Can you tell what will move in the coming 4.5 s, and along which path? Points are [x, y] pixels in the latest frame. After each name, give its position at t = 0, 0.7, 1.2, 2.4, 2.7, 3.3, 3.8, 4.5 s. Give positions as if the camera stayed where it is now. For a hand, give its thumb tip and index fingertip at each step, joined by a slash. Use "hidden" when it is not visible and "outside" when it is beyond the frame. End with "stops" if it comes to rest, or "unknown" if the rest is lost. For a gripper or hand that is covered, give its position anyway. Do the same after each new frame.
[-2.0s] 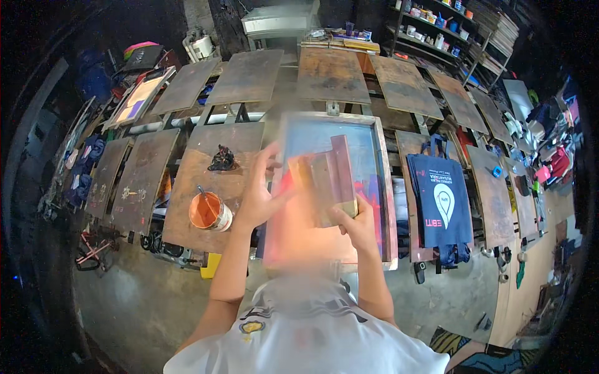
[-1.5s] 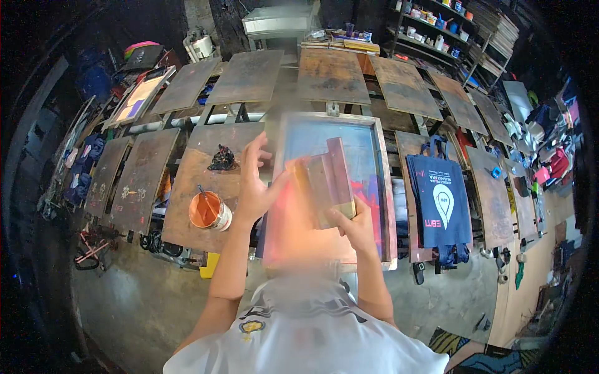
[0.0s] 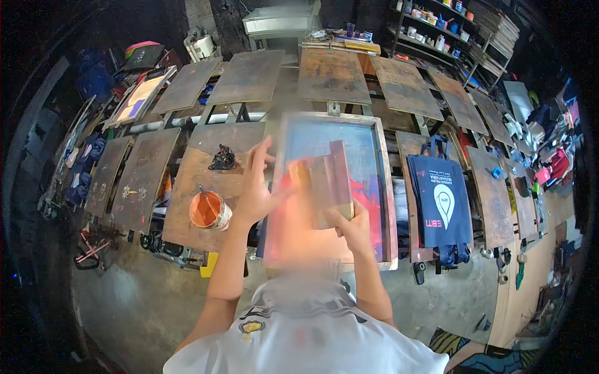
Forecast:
wooden-handled squeegee with orange blade: [323, 186] [324, 192] [333, 192] [271, 170] [275, 171] [266, 176] [277, 183] [269, 170]
left hand: [295, 185]/[267, 138] [261, 164]/[250, 142] [202, 214]/[250, 181] [226, 169]/[225, 166] [225, 167]/[225, 167] [225, 167]/[226, 164] [223, 166]/[225, 162] [132, 176]/[167, 147]
right hand: [329, 212]/[332, 204] [331, 214]/[333, 210] [340, 210]/[342, 211] [274, 189]/[276, 190] [276, 188]/[277, 190] [270, 190]/[271, 193] [278, 197]/[281, 198] [273, 183]/[275, 186]

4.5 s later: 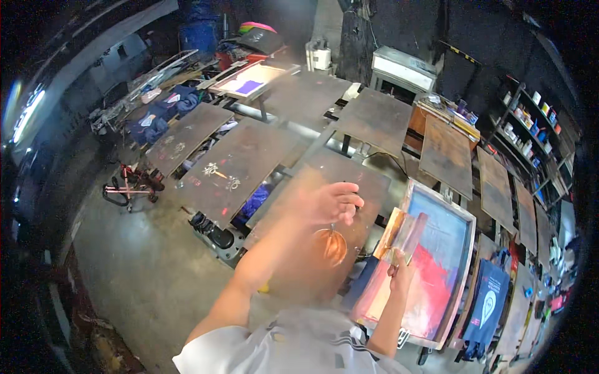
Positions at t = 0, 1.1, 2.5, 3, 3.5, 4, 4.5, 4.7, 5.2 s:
wooden-handled squeegee with orange blade: [401, 237] [457, 287] [464, 306] [450, 299] [448, 298] [443, 296] [440, 301] [435, 303] [430, 280]
left hand: [294, 193]/[356, 186] [429, 286]/[435, 273] [485, 323]/[506, 293] [478, 312]/[496, 274] [472, 323]/[496, 278] [469, 333]/[503, 287] [463, 309]/[497, 254] [456, 294]/[484, 232] [369, 268]/[441, 219]
right hand: [400, 251]/[398, 253] [450, 299]/[438, 308] [452, 316]/[442, 338] [437, 313]/[429, 332] [438, 315]/[421, 333] [433, 306]/[422, 325] [431, 315]/[425, 332] [429, 316]/[423, 333] [431, 291]/[423, 306]

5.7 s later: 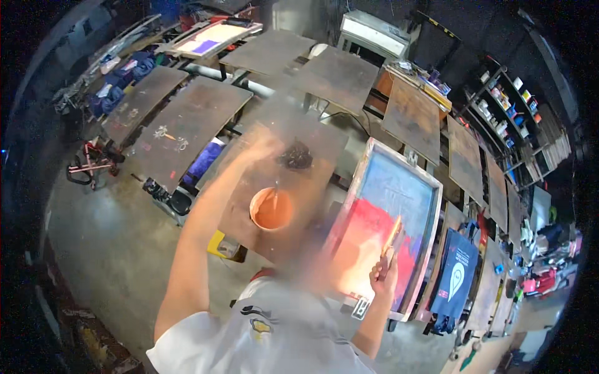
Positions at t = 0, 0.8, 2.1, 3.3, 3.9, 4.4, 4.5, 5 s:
wooden-handled squeegee with orange blade: [391, 245] [385, 248] [388, 252] [393, 233] [349, 286] [343, 292] stops
left hand: [281, 146]/[283, 145] [294, 160]/[292, 160] [281, 121]/[300, 128] [298, 165]/[291, 179] [337, 295]/[345, 277] [328, 297]/[335, 284] [327, 294]/[334, 282] [343, 301]/[355, 287]
right hand: [397, 256]/[381, 256] [387, 265]/[375, 265] [388, 270]/[376, 266] [386, 254]/[388, 254] [359, 295]/[364, 288] [356, 298]/[358, 292] stops

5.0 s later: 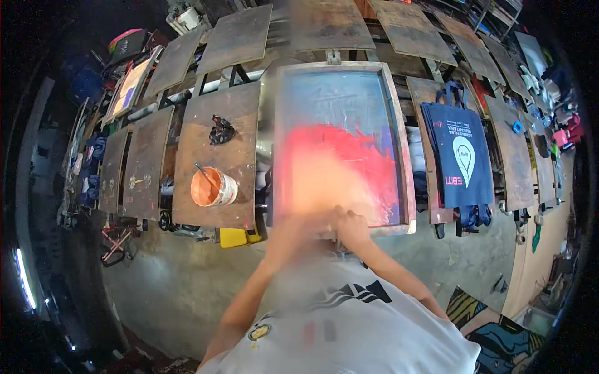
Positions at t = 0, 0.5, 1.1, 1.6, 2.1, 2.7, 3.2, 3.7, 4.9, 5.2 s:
wooden-handled squeegee with orange blade: [315, 224] [313, 220] [313, 213] [313, 223] [314, 225] [312, 215] [313, 220] [314, 226] [362, 177] [344, 174]
left hand: [310, 236]/[312, 217] [307, 233]/[305, 214] [301, 226]/[298, 209] [301, 232]/[298, 216] [300, 236]/[298, 222] [300, 224]/[297, 209] [300, 230]/[297, 215] [300, 235]/[297, 222] [354, 172]/[356, 162] [336, 170]/[335, 156]
right hand: [338, 224]/[338, 220] [340, 221]/[337, 213] [336, 215]/[335, 210] [336, 220]/[333, 213] [335, 221]/[334, 217] [335, 211]/[333, 204] [335, 215]/[334, 210] [336, 219]/[334, 215] [365, 196]/[375, 190] [354, 183]/[365, 177]

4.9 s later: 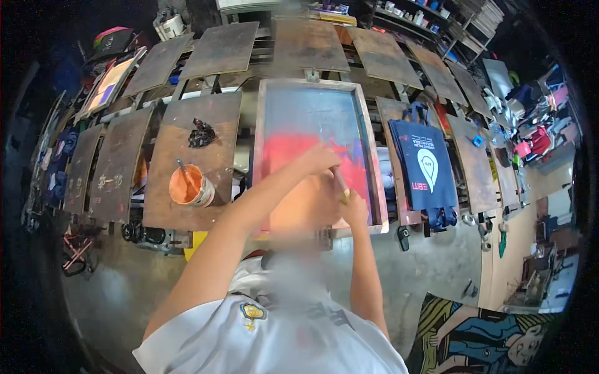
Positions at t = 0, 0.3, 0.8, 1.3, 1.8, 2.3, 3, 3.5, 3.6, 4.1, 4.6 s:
wooden-handled squeegee with orange blade: [337, 182] [320, 179] [296, 206] [298, 194] [289, 191] [321, 211] [290, 201] [326, 207] [319, 205] [295, 207] [339, 209]
left hand: [329, 177]/[332, 168] [313, 174]/[313, 162] [286, 209]/[281, 196] [283, 197]/[284, 180] [278, 202]/[275, 186] [308, 220]/[309, 203] [283, 210]/[270, 201] [314, 218]/[309, 203] [311, 218]/[303, 206] [299, 218]/[285, 218] [323, 212]/[324, 197]
right hand: [340, 200]/[349, 195] [329, 188]/[339, 182] [312, 210]/[318, 200] [313, 203]/[318, 194] [307, 200]/[310, 187] [338, 219]/[342, 207] [305, 188]/[302, 181] [343, 211]/[341, 197] [338, 202]/[332, 190] [302, 186]/[289, 184] [355, 215]/[355, 203]

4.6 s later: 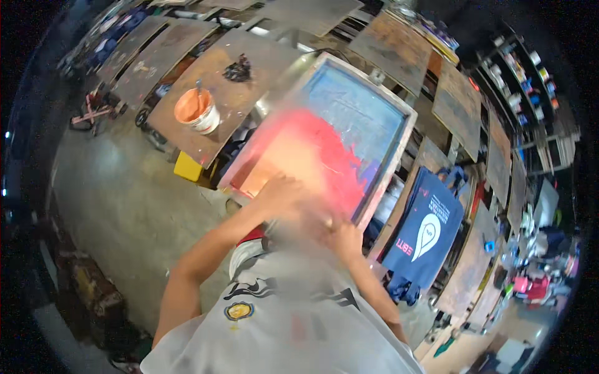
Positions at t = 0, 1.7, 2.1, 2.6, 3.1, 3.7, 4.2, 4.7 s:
wooden-handled squeegee with orange blade: [311, 214] [271, 173] [328, 211] [302, 181] [313, 180] [319, 181] [292, 160] [315, 157]
left hand: [293, 206]/[303, 194] [254, 176]/[257, 164] [316, 198]/[328, 189] [292, 173]/[308, 163] [301, 171]/[319, 162] [312, 170]/[330, 164] [281, 164]/[282, 144] [306, 152]/[321, 137]
right hand: [321, 230]/[330, 219] [290, 177]/[296, 171] [329, 232]/[339, 228] [300, 203]/[311, 203] [304, 202]/[315, 204] [311, 197]/[325, 202] [303, 179]/[313, 168] [317, 174]/[326, 172]

